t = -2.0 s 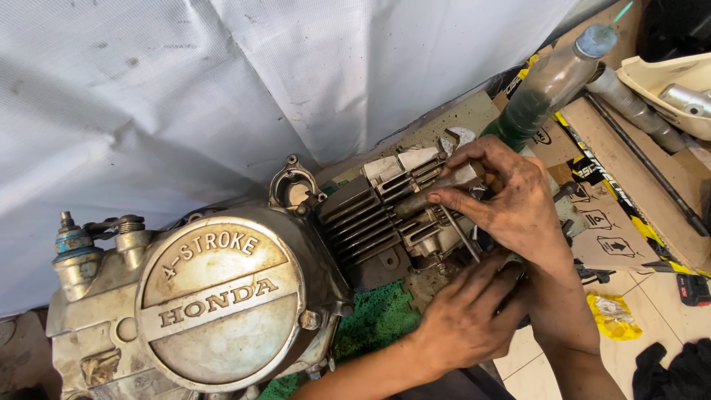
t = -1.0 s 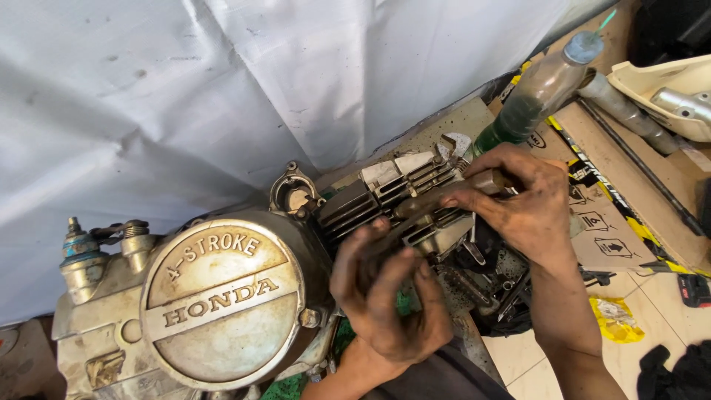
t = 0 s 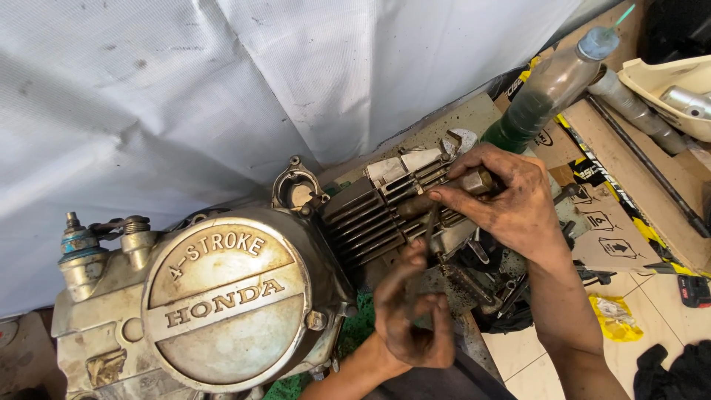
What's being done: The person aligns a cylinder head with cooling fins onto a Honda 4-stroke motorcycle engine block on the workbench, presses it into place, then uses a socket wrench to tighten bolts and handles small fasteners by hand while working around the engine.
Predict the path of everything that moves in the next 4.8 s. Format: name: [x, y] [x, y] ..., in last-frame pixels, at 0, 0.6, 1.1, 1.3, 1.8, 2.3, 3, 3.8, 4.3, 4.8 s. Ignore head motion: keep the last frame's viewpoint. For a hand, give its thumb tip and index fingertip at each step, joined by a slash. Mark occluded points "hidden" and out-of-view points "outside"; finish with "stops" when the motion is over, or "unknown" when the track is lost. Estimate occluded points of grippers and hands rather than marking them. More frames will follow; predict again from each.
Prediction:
metal socket wrench with rod handle: [440, 197] [440, 194] [461, 190] [455, 194] [437, 196] [439, 193] [440, 190] [452, 194] [433, 200] [439, 191]
left hand: [432, 286]/[414, 283] [508, 295]/[502, 269] [487, 310]/[480, 281] [455, 268]/[402, 229] [423, 218]/[355, 187] [403, 262]/[382, 261] [513, 278]/[515, 255] [426, 254]/[428, 247] [397, 233]/[395, 193] [485, 311]/[488, 305]
right hand: [435, 194]/[455, 177] [438, 198]/[448, 165] [465, 184]/[492, 157] [454, 195]/[485, 165] [430, 202]/[441, 182] [453, 192]/[466, 159] [446, 193]/[449, 155] [466, 184]/[482, 158] [432, 206]/[443, 185] [444, 193]/[458, 158]

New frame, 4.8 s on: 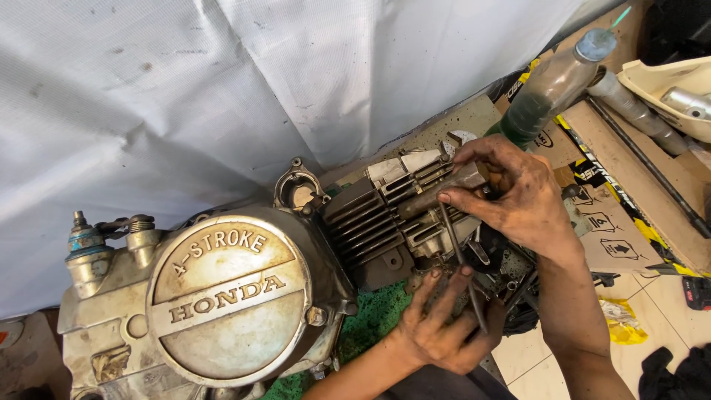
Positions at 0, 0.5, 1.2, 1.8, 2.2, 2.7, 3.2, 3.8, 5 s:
metal socket wrench with rod handle: [441, 193] [440, 193] [460, 192] [436, 200] [440, 198] [441, 195] [444, 196] [460, 192] [443, 195]
left hand: [487, 312]/[490, 307] [512, 285]/[514, 277] [480, 289]/[477, 289] [394, 236]/[380, 195] [412, 259]/[387, 231] [484, 302]/[483, 306] [501, 287]/[497, 272] [509, 322]/[511, 319] [503, 302]/[499, 290]
right hand: [446, 196]/[459, 161] [446, 197]/[452, 157] [470, 185]/[482, 162] [437, 199]/[450, 180] [435, 204]/[450, 173] [444, 200]/[457, 164] [455, 203]/[460, 170] [473, 186]/[492, 164] [447, 201]/[456, 168]

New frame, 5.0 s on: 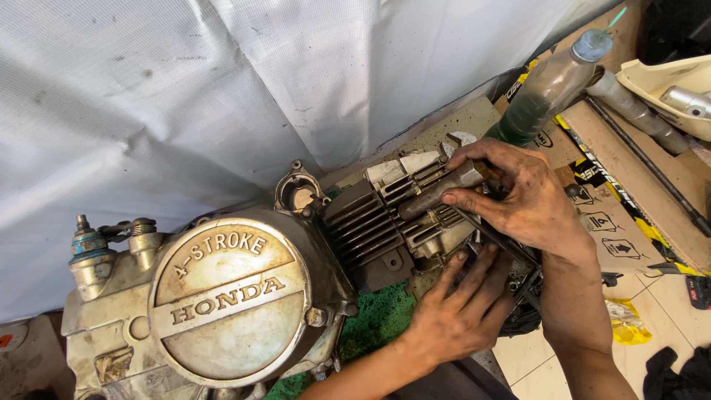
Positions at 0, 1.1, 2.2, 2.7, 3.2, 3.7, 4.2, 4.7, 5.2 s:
metal socket wrench with rod handle: [441, 192] [437, 186] [467, 185] [443, 195] [440, 194] [447, 191] [465, 190] [439, 194] [445, 192]
left hand: [503, 299]/[499, 288] [476, 244]/[442, 191] [508, 299]/[513, 283] [427, 261]/[429, 253] [441, 243]/[415, 206] [469, 260]/[454, 237] [525, 321]/[534, 297] [472, 259]/[468, 232] [458, 255]/[436, 224]
right hand: [445, 198]/[454, 165] [457, 178]/[462, 171] [481, 178]/[491, 154] [460, 169]/[489, 170] [452, 177]/[485, 178] [459, 192]/[497, 147] [486, 164]/[511, 149] [453, 182]/[466, 171] [460, 190]/[473, 175]

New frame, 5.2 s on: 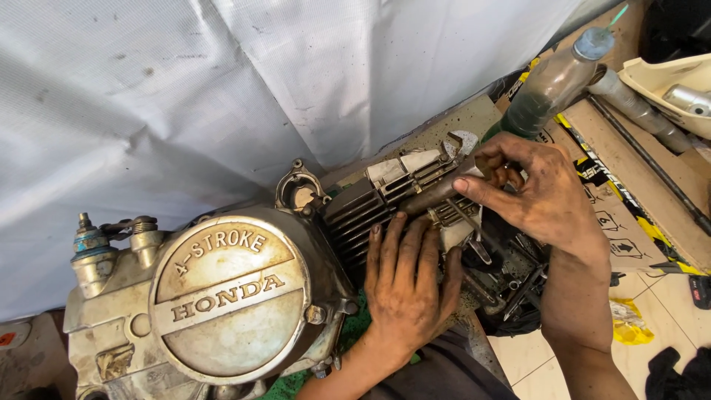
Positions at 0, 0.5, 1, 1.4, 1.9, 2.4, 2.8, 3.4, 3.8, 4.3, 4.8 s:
metal socket wrench with rod handle: [442, 191] [467, 186] [442, 192] [437, 192] [437, 191] [470, 183] [440, 195] [438, 196] [444, 191] [465, 183] [433, 199]
left hand: [456, 255]/[434, 224] [477, 263]/[464, 239] [444, 251]/[425, 224] [436, 251]/[424, 232] [485, 268]/[490, 239] [509, 301]/[513, 276] [460, 262]/[428, 227] [495, 298]/[485, 292] [496, 286]/[504, 251] [502, 296]/[505, 278] [418, 236]/[350, 206]
right hand: [457, 189]/[470, 174] [485, 165]/[508, 152] [461, 162]/[493, 180] [456, 172]/[488, 181] [456, 182]/[473, 154] [494, 155]/[513, 162] [464, 162]/[488, 177] [451, 181]/[474, 169] [466, 181]/[480, 161] [498, 150]/[518, 169] [450, 172]/[496, 198]

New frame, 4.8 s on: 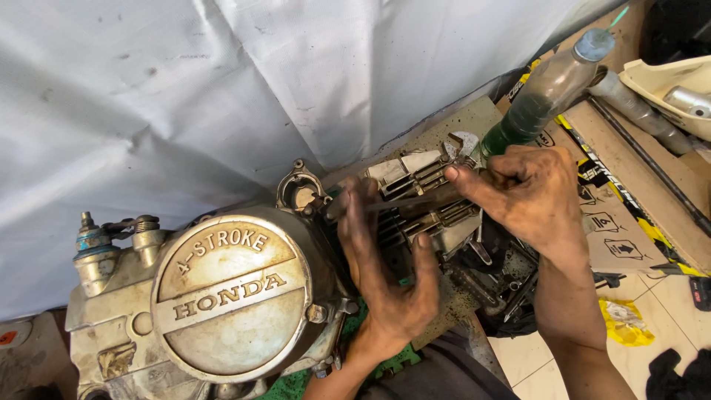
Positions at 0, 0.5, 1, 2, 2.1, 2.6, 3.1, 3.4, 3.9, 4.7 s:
metal socket wrench with rod handle: [438, 198] [442, 194] [465, 188] [440, 199] [442, 197] [452, 192] [452, 195] [435, 198] [437, 200] [448, 192]
left hand: [423, 233]/[357, 203] [498, 305]/[495, 300] [516, 303]/[520, 272] [464, 307]/[459, 284] [493, 307]/[487, 299] [508, 293]/[508, 258] [460, 287]/[447, 254] [406, 228]/[355, 188] [419, 274]/[398, 249] [505, 292]/[500, 272]
right hand: [455, 171]/[500, 197] [457, 176]/[488, 178] [482, 174]/[502, 158] [459, 181]/[487, 182] [459, 184]/[485, 178] [476, 183]/[491, 165] [484, 166]/[507, 176] [459, 179]/[499, 199] [459, 184]/[490, 193] [476, 182]/[475, 161]

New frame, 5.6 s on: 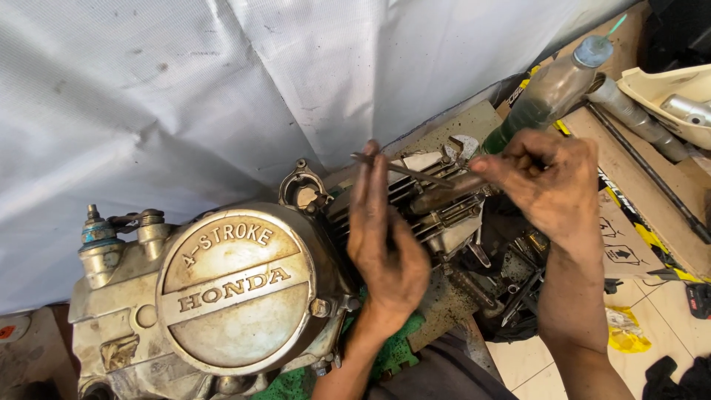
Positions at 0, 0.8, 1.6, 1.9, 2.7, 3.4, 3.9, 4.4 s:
left hand: [396, 205]/[384, 164] [394, 259]/[405, 226] [511, 274]/[522, 231] [513, 275]/[517, 240] [400, 245]/[376, 214] [383, 246]/[361, 188] [490, 315]/[493, 296] [519, 272]/[517, 244]
right hand: [474, 152]/[496, 165] [458, 180]/[495, 182] [469, 186]/[469, 156] [479, 180]/[478, 149] [486, 167]/[501, 156] [459, 176]/[488, 177] [460, 180]/[479, 162] [458, 192]/[479, 157]

